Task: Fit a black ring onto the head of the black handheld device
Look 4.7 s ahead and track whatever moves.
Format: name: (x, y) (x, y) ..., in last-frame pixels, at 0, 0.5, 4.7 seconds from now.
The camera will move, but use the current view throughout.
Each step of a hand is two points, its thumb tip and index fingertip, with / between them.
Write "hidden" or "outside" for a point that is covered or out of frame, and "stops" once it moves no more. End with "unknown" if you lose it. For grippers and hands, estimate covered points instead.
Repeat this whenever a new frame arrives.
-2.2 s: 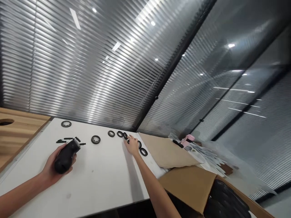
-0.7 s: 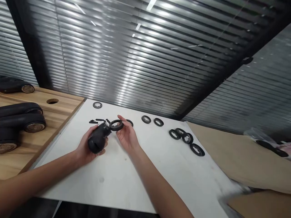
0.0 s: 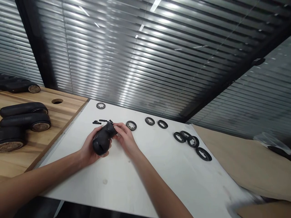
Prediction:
black handheld device: (103, 140) (103, 141) (100, 166)
black ring: (112, 129) (113, 130) (119, 150)
right hand: (115, 126)/(113, 127) (116, 125)/(114, 121) (118, 152)/(116, 142)

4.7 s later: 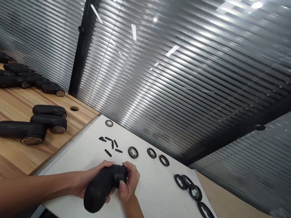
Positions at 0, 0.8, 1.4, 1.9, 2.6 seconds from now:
black handheld device: (102, 187) (112, 190) (112, 186) (113, 185) (110, 189)
black ring: (123, 176) (122, 171) (121, 166) (123, 165) (120, 168)
right hand: (122, 178)/(121, 166) (126, 159)/(119, 167) (124, 156)/(120, 163) (125, 155)/(121, 163) (121, 157)/(119, 166)

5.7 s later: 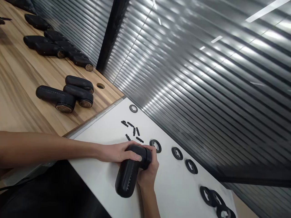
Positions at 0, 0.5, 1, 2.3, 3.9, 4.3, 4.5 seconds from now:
black handheld device: (130, 170) (128, 172) (127, 173) (130, 171) (132, 178) (135, 170) (127, 168)
black ring: (148, 158) (146, 160) (146, 162) (149, 160) (152, 165) (153, 165) (146, 159)
left hand: (142, 158)/(144, 150) (142, 159)/(141, 151) (140, 161)/(140, 148) (141, 161)/(141, 151) (144, 192)/(149, 152) (144, 187)/(158, 156) (140, 165)/(146, 142)
right hand: (153, 158)/(140, 149) (150, 152)/(143, 154) (149, 158)/(145, 154) (150, 155)/(147, 153) (153, 161)/(145, 159) (155, 154)/(143, 153) (158, 153)/(144, 144)

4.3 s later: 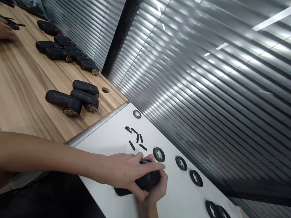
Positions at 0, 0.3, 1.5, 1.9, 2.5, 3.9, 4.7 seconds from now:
black handheld device: (139, 180) (131, 178) hidden hidden (139, 159) (132, 168) (134, 166)
black ring: (157, 176) (151, 169) hidden hidden (154, 154) (145, 157) (148, 158)
left hand: (148, 200)/(163, 167) (145, 176)/(151, 151) unknown
right hand: (159, 164)/(147, 162) (163, 163)/(148, 152) unknown

